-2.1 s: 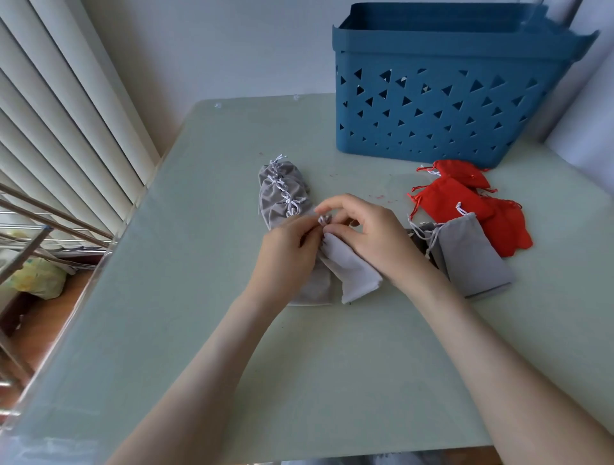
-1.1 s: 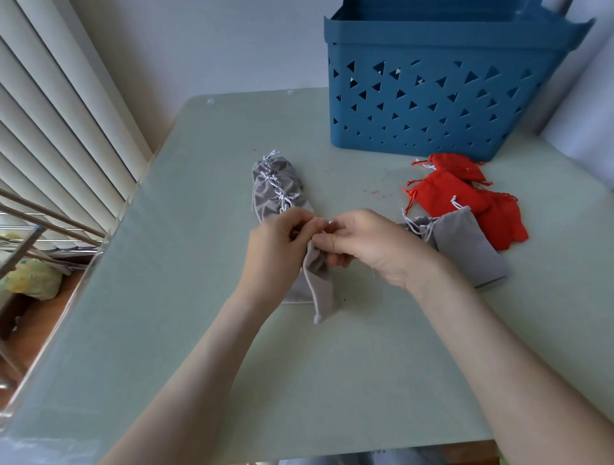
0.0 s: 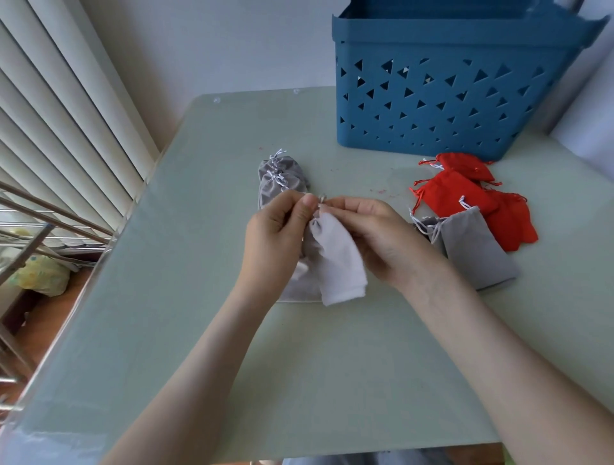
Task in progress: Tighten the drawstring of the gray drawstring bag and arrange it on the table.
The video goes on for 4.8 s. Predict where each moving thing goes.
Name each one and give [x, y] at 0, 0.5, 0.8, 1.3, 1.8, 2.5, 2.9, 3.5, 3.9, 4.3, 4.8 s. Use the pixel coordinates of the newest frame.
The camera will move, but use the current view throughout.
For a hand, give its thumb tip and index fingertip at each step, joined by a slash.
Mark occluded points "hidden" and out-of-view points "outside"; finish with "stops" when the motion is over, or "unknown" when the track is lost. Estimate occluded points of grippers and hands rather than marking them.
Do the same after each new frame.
light gray drawstring bag: [339, 259] [358, 254] [341, 270] [341, 270] [345, 259] [343, 252] [332, 256] [340, 249] [343, 248] [337, 240] [336, 230]
left hand: [311, 197]/[316, 217] [321, 205]/[332, 213] [325, 211]/[329, 222] [325, 232]/[325, 233] [314, 217]/[313, 216] [311, 207]/[314, 207] [315, 201]/[300, 201] [314, 199]/[284, 198] [307, 195]/[305, 204] [297, 199]/[295, 207] [285, 185]/[281, 230]
right hand: [317, 213]/[310, 215] [331, 212]/[330, 228] [322, 226]/[323, 235] [324, 232]/[331, 238] [330, 218]/[318, 213] [323, 205]/[322, 210] [328, 205]/[324, 209] [330, 203]/[326, 207] [325, 204]/[323, 208] [338, 202]/[336, 207] [345, 216]/[344, 208]

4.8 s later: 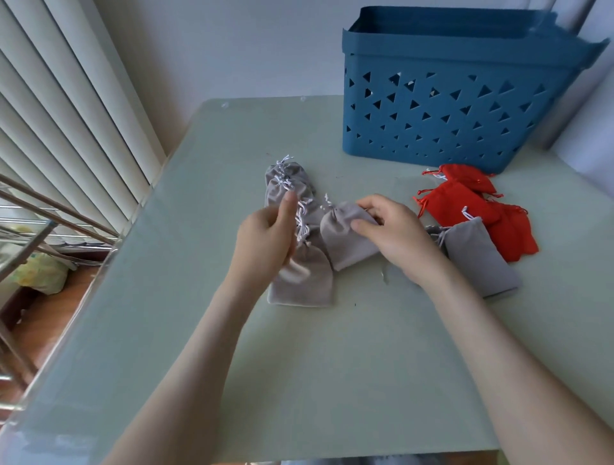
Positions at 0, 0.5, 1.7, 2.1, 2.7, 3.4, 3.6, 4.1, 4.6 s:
light gray drawstring bag: [346, 235] [318, 250] [315, 304] stops
light gray drawstring bag: [480, 257] [480, 257] [484, 268] [439, 251] [329, 254] [318, 257] [326, 268] [344, 311] [342, 307]
left hand: [294, 190]/[289, 234] [278, 187]/[302, 218] [439, 226]/[414, 252] [392, 184]/[412, 218] [281, 209]/[278, 234] [237, 207]/[245, 224] [287, 218]/[288, 215] [342, 263]/[355, 274] [352, 249]/[354, 276]
right hand: [351, 222]/[350, 215] [323, 245]/[328, 231] [467, 228]/[463, 223] [448, 181]/[436, 177] [355, 217]/[346, 216] [384, 206]/[385, 199] [374, 199]/[368, 199] [345, 233]/[348, 234] [342, 215]/[345, 219]

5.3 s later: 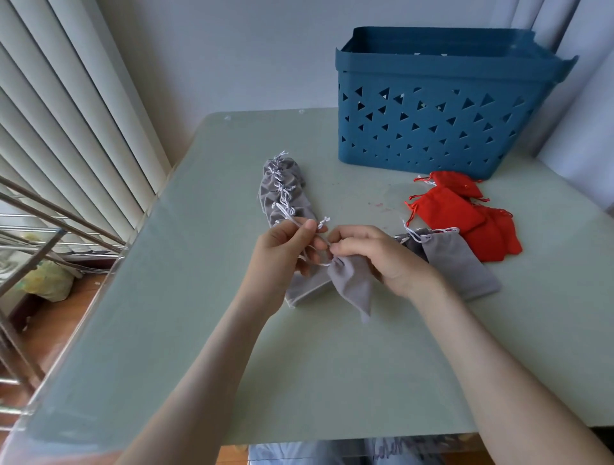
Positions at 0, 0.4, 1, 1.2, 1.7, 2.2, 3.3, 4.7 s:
light gray drawstring bag: [352, 281] [353, 274] [344, 292] [342, 292] [321, 259] [348, 278] [347, 288] [345, 286]
left hand: [312, 224]/[323, 234] [322, 247]/[318, 242] [322, 239]/[320, 239] [318, 237]/[321, 235] [268, 239]/[284, 233] [320, 229]/[326, 252] [327, 238]/[328, 243] [336, 242]/[342, 251]
right hand: [329, 251]/[324, 253] [334, 237]/[339, 245] [326, 235]/[322, 243] [330, 234]/[330, 239] [361, 226]/[356, 231] [328, 228]/[323, 226] [329, 236]/[317, 221] [340, 219]/[330, 217]

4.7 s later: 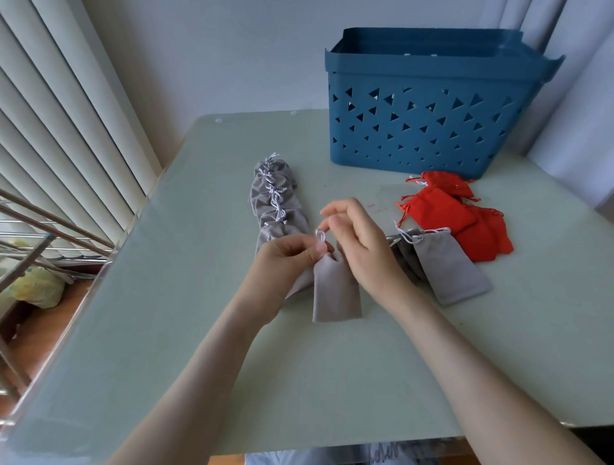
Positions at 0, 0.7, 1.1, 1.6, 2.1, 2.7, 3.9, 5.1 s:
light gray drawstring bag: [336, 289] [322, 284] [328, 289] [324, 283] [327, 287] [321, 293] [330, 291] [320, 297]
left hand: [326, 244]/[332, 254] [320, 238]/[337, 244] [319, 244]/[310, 237] [313, 235]/[320, 237] [315, 242]/[326, 245] [317, 235]/[315, 248] [319, 243]/[319, 249] [315, 252]/[318, 253]
right hand: [330, 221]/[320, 219] [324, 245]/[313, 254] [343, 217]/[352, 240] [317, 240]/[318, 231] [319, 238]/[320, 235] [313, 250]/[303, 244] [321, 246]/[323, 249] [316, 254]/[319, 257]

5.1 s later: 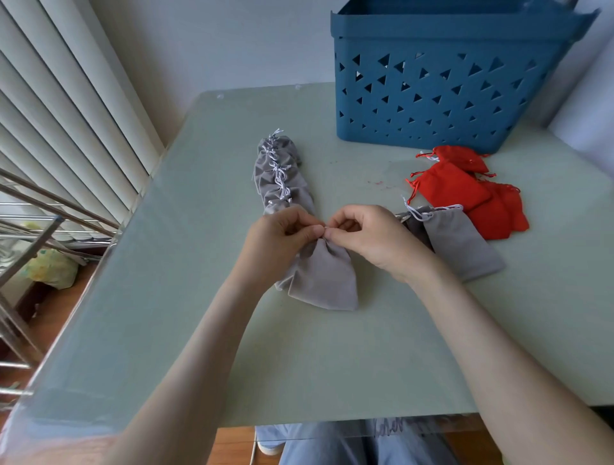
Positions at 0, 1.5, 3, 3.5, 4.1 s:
light gray drawstring bag: [325, 276] [335, 248] [309, 249] [323, 255] [323, 255]
light gray drawstring bag: [461, 244] [461, 244] [461, 244] [477, 247] [465, 235]
left hand: [320, 230]/[323, 231] [291, 212]/[292, 221] [267, 184]/[288, 202] [303, 219]/[290, 193] [318, 215]/[314, 215]
right hand: [321, 232]/[324, 236] [332, 205]/[331, 213] [322, 238]/[327, 224] [402, 209]/[404, 191] [426, 204]/[416, 182]

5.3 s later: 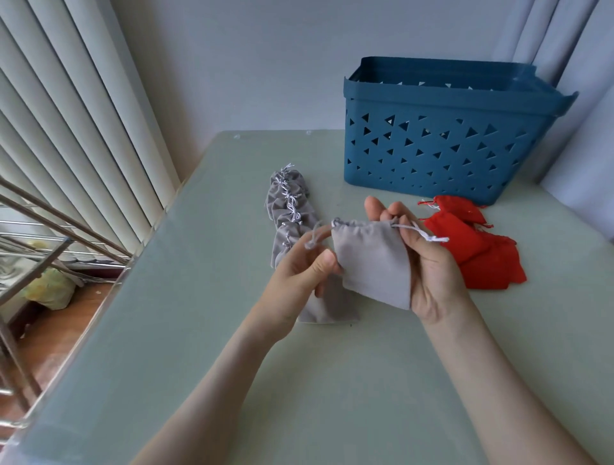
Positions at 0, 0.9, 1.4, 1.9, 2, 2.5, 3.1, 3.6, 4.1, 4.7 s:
light gray drawstring bag: [373, 262] [329, 302] [333, 293] [332, 289] [332, 289] [332, 288] [326, 268] [381, 323] [377, 332] [365, 329]
left hand: [343, 251]/[342, 240] [306, 241]/[329, 259] [305, 236]/[323, 253] [289, 238]/[307, 252] [286, 239]/[304, 251] [284, 238]/[298, 246] [252, 227]/[267, 239] [333, 263]/[347, 260] [364, 304]/[357, 295] [338, 254]/[343, 286]
right hand: [393, 218]/[390, 210] [378, 253]/[375, 234] [343, 254]/[334, 259] [364, 247]/[355, 244] [367, 245]/[362, 242] [366, 244]/[362, 235] [392, 233]/[393, 218] [417, 197]/[403, 200] [327, 267]/[328, 257] [333, 255]/[322, 247]

